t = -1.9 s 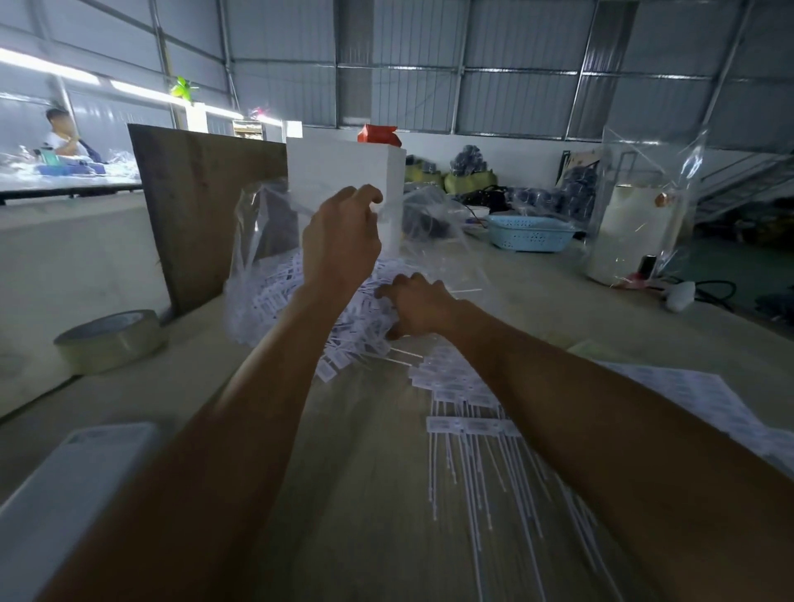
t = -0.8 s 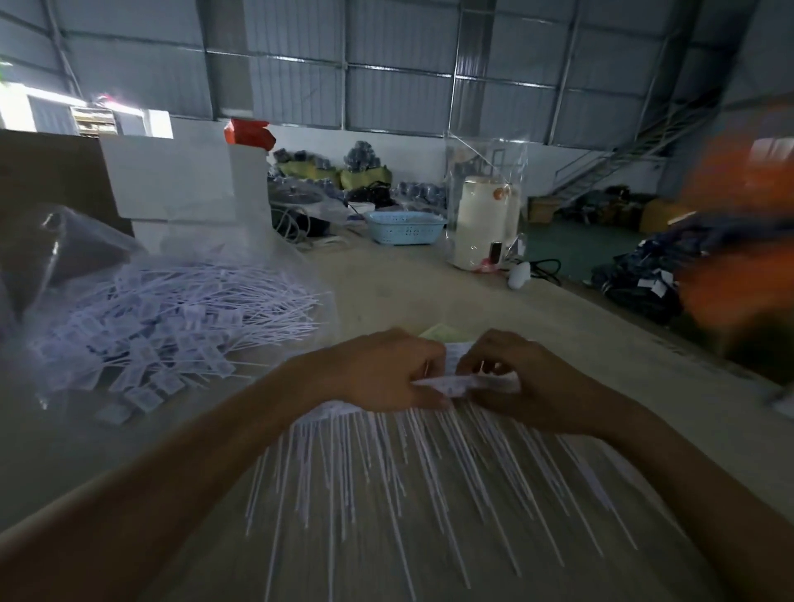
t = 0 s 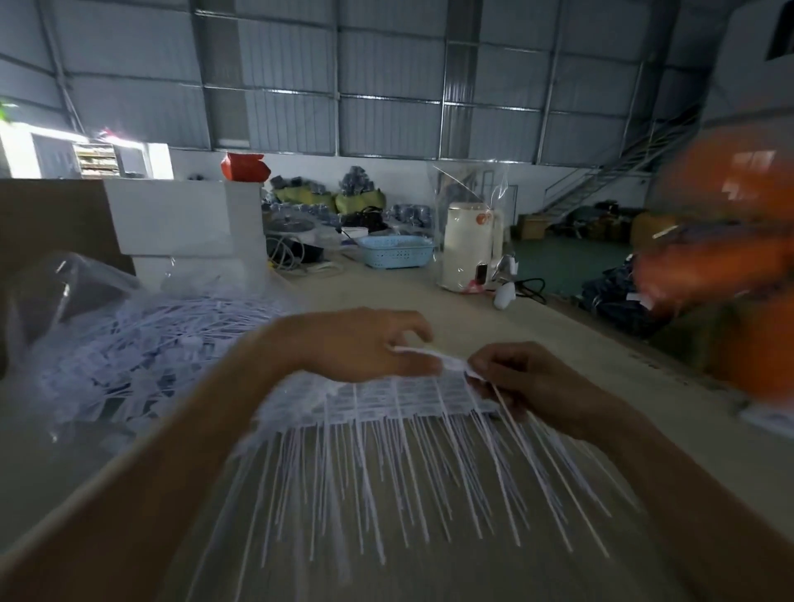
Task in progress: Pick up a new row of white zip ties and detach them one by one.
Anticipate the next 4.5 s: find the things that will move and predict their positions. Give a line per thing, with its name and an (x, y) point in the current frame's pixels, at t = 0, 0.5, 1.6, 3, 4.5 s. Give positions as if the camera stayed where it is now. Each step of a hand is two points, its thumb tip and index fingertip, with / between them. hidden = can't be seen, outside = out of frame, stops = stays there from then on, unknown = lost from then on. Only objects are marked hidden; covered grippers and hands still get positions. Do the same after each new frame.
row of white zip ties: (397, 356) (381, 349) (373, 354) (379, 348) (364, 363)
bunch of detached white zip ties: hidden hidden hidden (505, 382) (494, 366)
left hand: (448, 360)/(440, 347) (455, 355)/(443, 342) (445, 341)/(434, 360) (450, 347)/(443, 337) (454, 338)/(469, 345)
right hand: (473, 365)/(477, 388) (482, 345)/(467, 352) (477, 335)/(466, 330) (477, 339)/(463, 355) (466, 356)/(455, 331)

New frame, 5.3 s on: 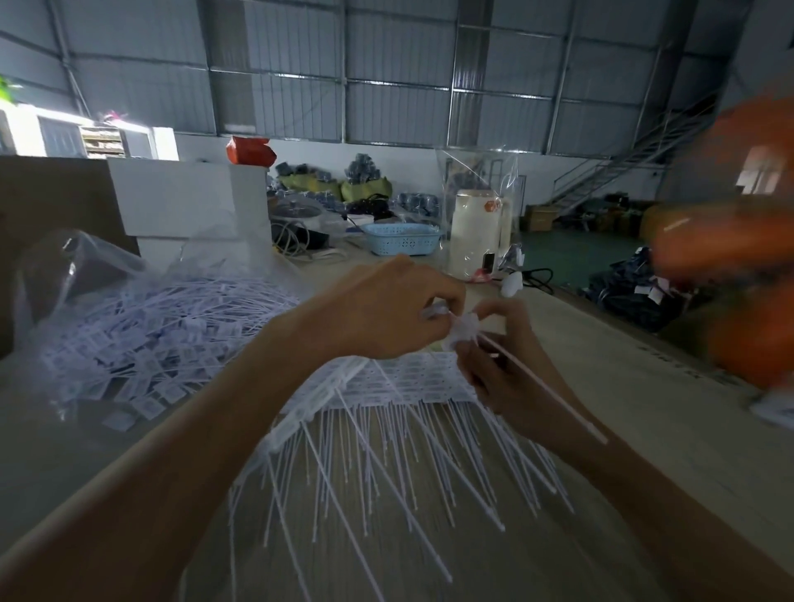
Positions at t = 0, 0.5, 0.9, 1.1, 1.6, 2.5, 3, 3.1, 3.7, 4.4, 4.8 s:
row of white zip ties: (347, 369) (345, 370) (374, 342) (386, 344) (380, 334) (376, 326) (368, 328) (367, 327) (396, 329) (392, 320) (351, 356)
bunch of detached white zip ties: (502, 379) (498, 380) (490, 341) (498, 341) (500, 332) (498, 326) (495, 333) (493, 333) (508, 332) (520, 320) (526, 316)
left hand: (448, 312)/(454, 322) (448, 312)/(456, 319) (486, 366)/(476, 295) (493, 357)/(478, 308) (462, 314)/(467, 315) (476, 310)/(477, 296) (453, 297)/(458, 305) (449, 297)/(454, 309) (487, 350)/(478, 288) (462, 308)/(466, 301) (461, 299)/(463, 311)
right hand: (461, 338)/(468, 328) (465, 335)/(450, 363) (478, 310)/(486, 355) (470, 324)/(471, 353) (480, 316)/(476, 341) (489, 314)/(464, 329) (478, 325)/(484, 369) (468, 329)/(476, 374) (475, 322)/(468, 350) (494, 311)/(491, 343) (491, 313)/(493, 342)

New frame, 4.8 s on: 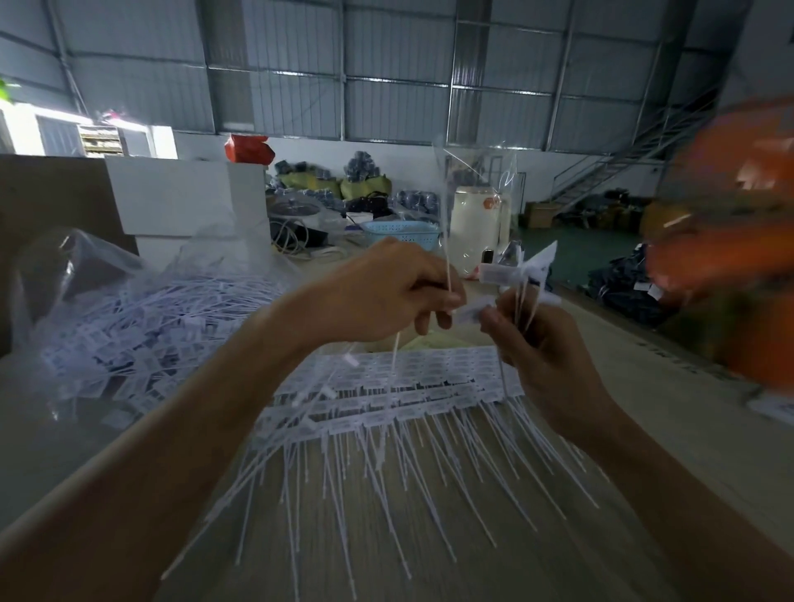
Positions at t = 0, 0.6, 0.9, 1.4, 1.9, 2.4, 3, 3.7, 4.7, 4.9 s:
row of white zip ties: (347, 354) (383, 324) (385, 309) (390, 318) (380, 299) (386, 313) (378, 319) (376, 313) (335, 264) (379, 285)
left hand: (456, 296)/(459, 308) (476, 307)/(474, 298) (469, 307)/(480, 274) (483, 333)/(477, 284) (463, 309)/(470, 280) (456, 294)/(453, 305) (450, 292)/(446, 313) (453, 298)/(467, 290) (393, 215)/(397, 218) (449, 299)/(459, 268)
right hand: (486, 309)/(489, 339) (498, 298)/(487, 340) (493, 302)/(475, 340) (486, 307)/(481, 329) (493, 299)/(474, 320) (495, 303)/(473, 332) (494, 300)/(472, 322) (501, 297)/(490, 339) (492, 303)/(488, 340) (495, 300)/(488, 335)

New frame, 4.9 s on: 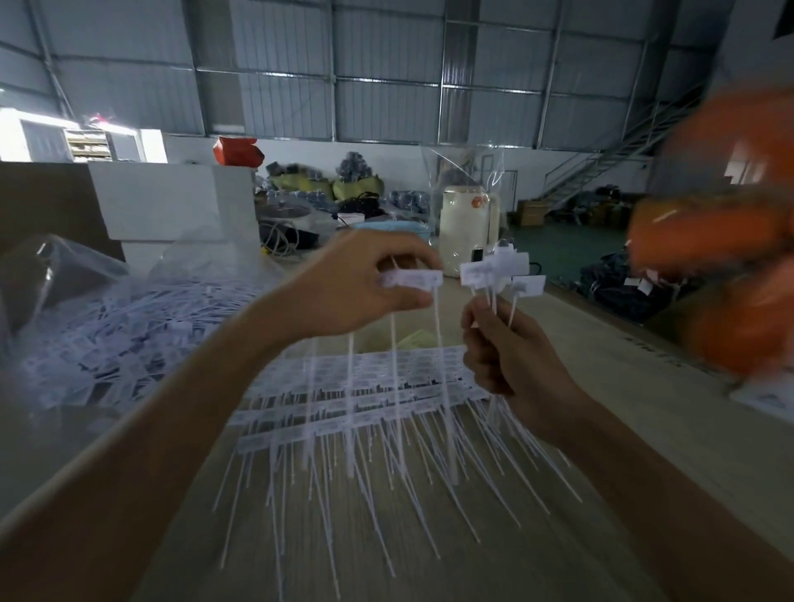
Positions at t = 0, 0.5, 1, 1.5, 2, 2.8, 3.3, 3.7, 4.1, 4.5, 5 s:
row of white zip ties: (360, 285) (382, 321) (387, 291) (387, 307) (390, 314) (373, 298) (385, 312) (404, 291) (399, 296) (400, 303) (399, 303)
bunch of detached white zip ties: (499, 308) (494, 307) (504, 301) (507, 300) (493, 303) (484, 318) (490, 316) (518, 301) (510, 306) (506, 309) (503, 313)
left hand: (430, 298)/(439, 268) (453, 343)/(445, 302) (446, 296)/(466, 271) (442, 290)/(442, 301) (447, 309)/(456, 293) (447, 312)/(430, 273) (453, 315)/(446, 323) (433, 302)/(446, 275) (439, 294)/(452, 277) (432, 307)/(440, 298) (437, 306)/(448, 294)
right hand: (476, 299)/(469, 333) (456, 313)/(450, 335) (469, 301)/(455, 328) (461, 310)/(452, 324) (457, 311)/(448, 336) (459, 318)/(445, 359) (453, 313)/(442, 345) (484, 294)/(462, 326) (467, 305)/(455, 335) (462, 308)/(457, 342) (459, 313)/(453, 340)

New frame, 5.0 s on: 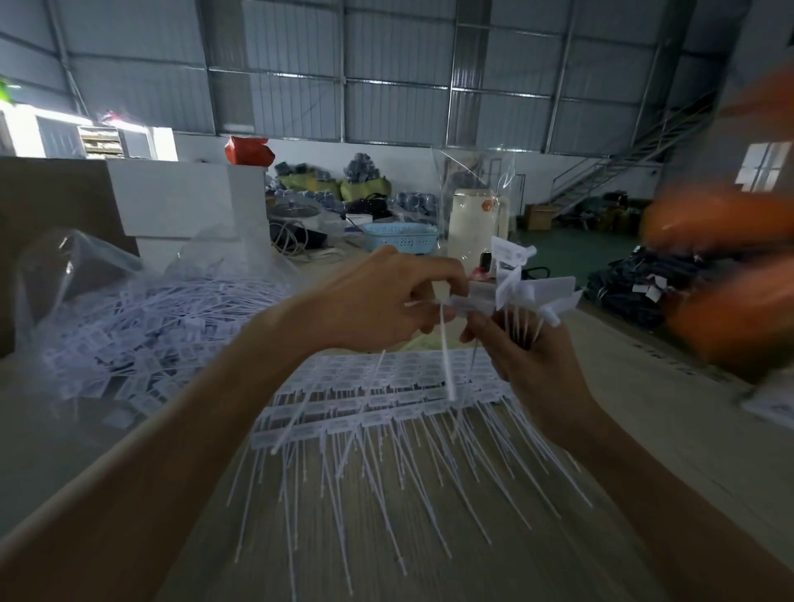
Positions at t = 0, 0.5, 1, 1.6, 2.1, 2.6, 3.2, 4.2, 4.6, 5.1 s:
row of white zip ties: (416, 304) (407, 306) (398, 297) (422, 306) (439, 296) (437, 305) (435, 297) (448, 311) (458, 305) (461, 302)
bunch of detached white zip ties: (520, 317) (502, 319) (502, 315) (507, 313) (523, 309) (524, 309) (509, 312) (505, 316) (519, 315) (525, 310)
left hand: (454, 308)/(464, 296) (458, 302)/(466, 303) (439, 308)/(461, 283) (465, 336)/(451, 289) (462, 306)/(458, 287) (446, 297)/(446, 308) (459, 294)/(455, 287) (467, 346)/(455, 301) (454, 320)/(461, 287) (431, 301)/(450, 306)
right hand: (476, 316)/(469, 342) (477, 314)/(476, 359) (479, 313)/(465, 348) (473, 317)/(470, 344) (489, 305)/(480, 334) (488, 303)/(485, 330) (482, 307)/(487, 346) (467, 323)/(473, 353) (478, 312)/(475, 337) (487, 310)/(485, 333)

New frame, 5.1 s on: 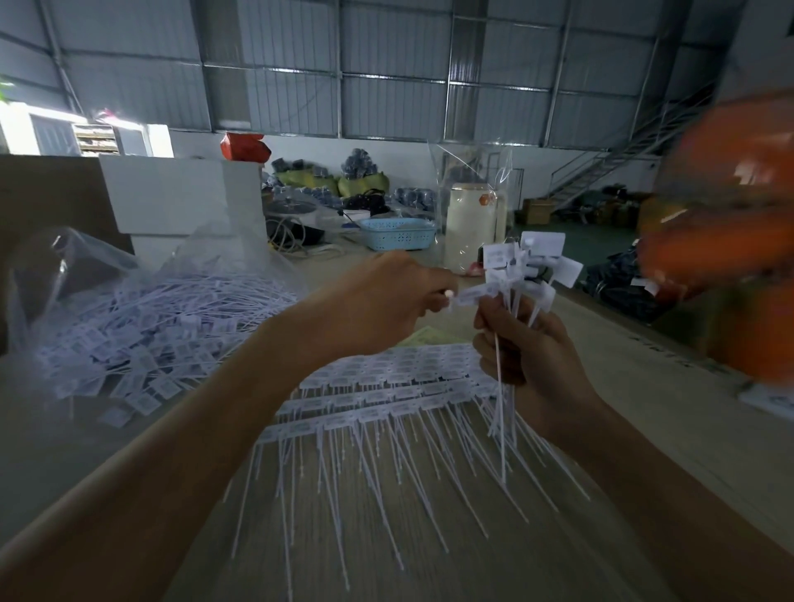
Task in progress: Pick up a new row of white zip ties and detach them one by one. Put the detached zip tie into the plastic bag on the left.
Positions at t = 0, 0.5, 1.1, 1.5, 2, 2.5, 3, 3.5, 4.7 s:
bunch of detached white zip ties: (521, 304) (517, 306) (513, 306) (502, 314) (502, 316) (489, 317) (476, 325) (454, 334) (382, 366)
left hand: (427, 295)/(446, 301) (444, 273)/(453, 276) (435, 272)/(437, 278) (418, 247)/(436, 248) (465, 292)/(487, 264) (463, 294)/(479, 260) (518, 339)/(529, 261) (472, 289)/(477, 284) (374, 313)/(397, 264)
right hand: (483, 304)/(481, 327) (482, 305)/(474, 329) (474, 309)/(481, 341) (474, 307)/(490, 342) (481, 299)/(458, 318) (478, 301)/(453, 319) (437, 335)/(468, 375) (425, 344)/(428, 369) (386, 372)/(390, 397)

